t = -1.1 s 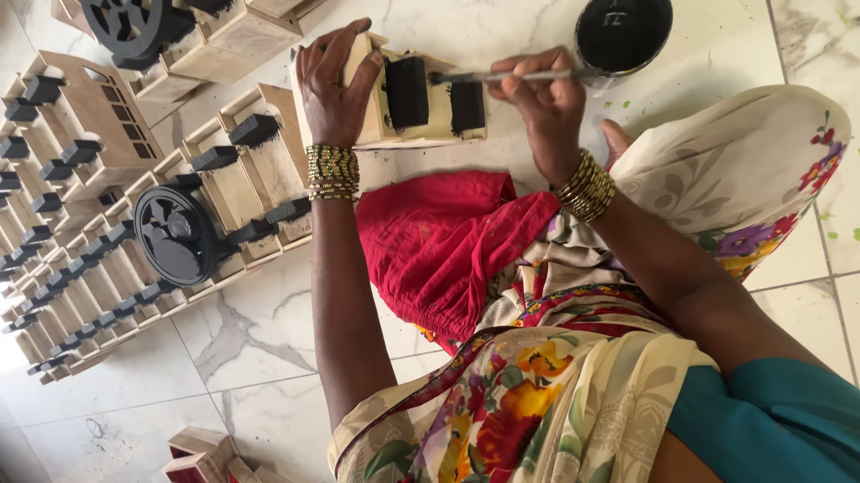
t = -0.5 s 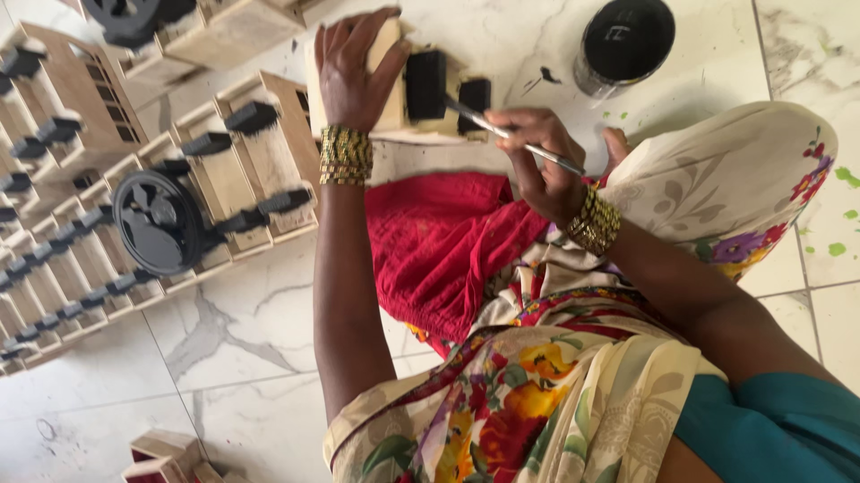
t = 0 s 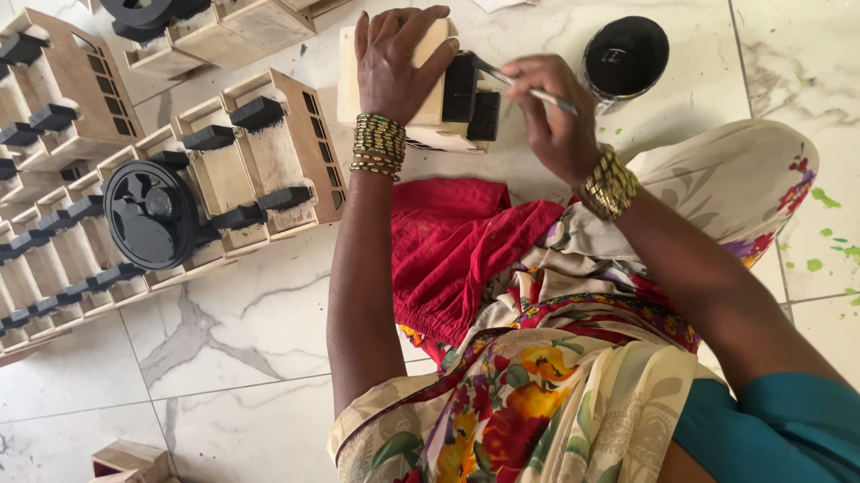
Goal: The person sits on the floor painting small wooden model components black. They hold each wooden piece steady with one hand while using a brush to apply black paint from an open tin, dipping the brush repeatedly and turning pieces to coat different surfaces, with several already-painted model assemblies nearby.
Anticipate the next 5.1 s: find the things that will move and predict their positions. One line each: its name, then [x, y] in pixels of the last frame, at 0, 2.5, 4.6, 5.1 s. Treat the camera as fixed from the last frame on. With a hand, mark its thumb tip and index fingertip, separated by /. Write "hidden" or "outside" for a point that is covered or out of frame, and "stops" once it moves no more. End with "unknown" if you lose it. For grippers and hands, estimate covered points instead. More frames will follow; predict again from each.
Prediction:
thin paintbrush: [521, 86] [540, 149] [530, 105] [533, 114]
right hand: [515, 83]/[517, 87] [532, 149]/[540, 146] [517, 105]/[527, 105] [533, 113]/[539, 114]

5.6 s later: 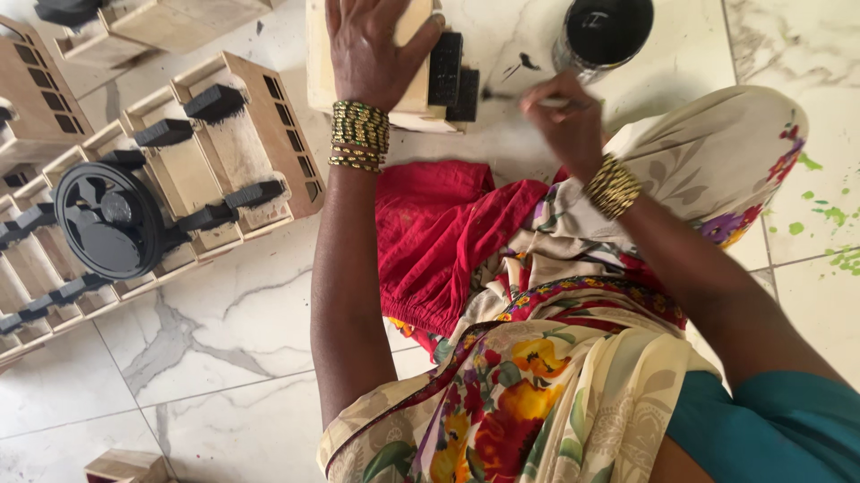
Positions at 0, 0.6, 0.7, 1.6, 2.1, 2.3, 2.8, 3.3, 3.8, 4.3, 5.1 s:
wooden model carriage with two black blocks: hidden [434, 59] [437, 61] [401, 50] [396, 76] [389, 77] [383, 70] [398, 73] [407, 104] [412, 122] [381, 102]
thin paintbrush: [529, 99] [689, 23] [689, 24] [657, 4] [634, 28] outside outside outside [798, 3] [762, 70] [673, 93]
right hand: [530, 103]/[538, 103] [651, 8]/[651, 3] [650, 9]/[646, 4] [658, 0]/outside [636, 29]/[665, 13] outside outside outside [849, 47]/[854, 27] [789, 100]/[797, 85] [653, 92]/[684, 89]

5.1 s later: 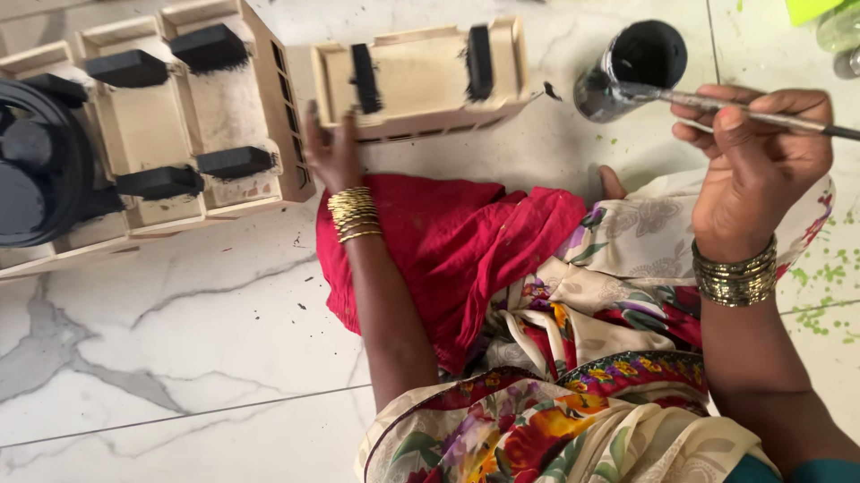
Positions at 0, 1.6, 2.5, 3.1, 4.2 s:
wooden model carriage with two black blocks: [419, 83] [471, 108] [471, 108] [449, 96] [460, 97]
thin paintbrush: [739, 111] [645, 111] [747, 123] [473, 59] [492, 84]
left hand: [349, 106]/[311, 92] [496, 174]/[502, 161] [515, 206]/[523, 199] [369, 90]/[348, 68] [379, 104]/[357, 79]
right hand: [720, 108]/[749, 110] [638, 119]/[661, 111] [746, 122]/[777, 117] [466, 67]/[475, 64] [488, 90]/[498, 88]

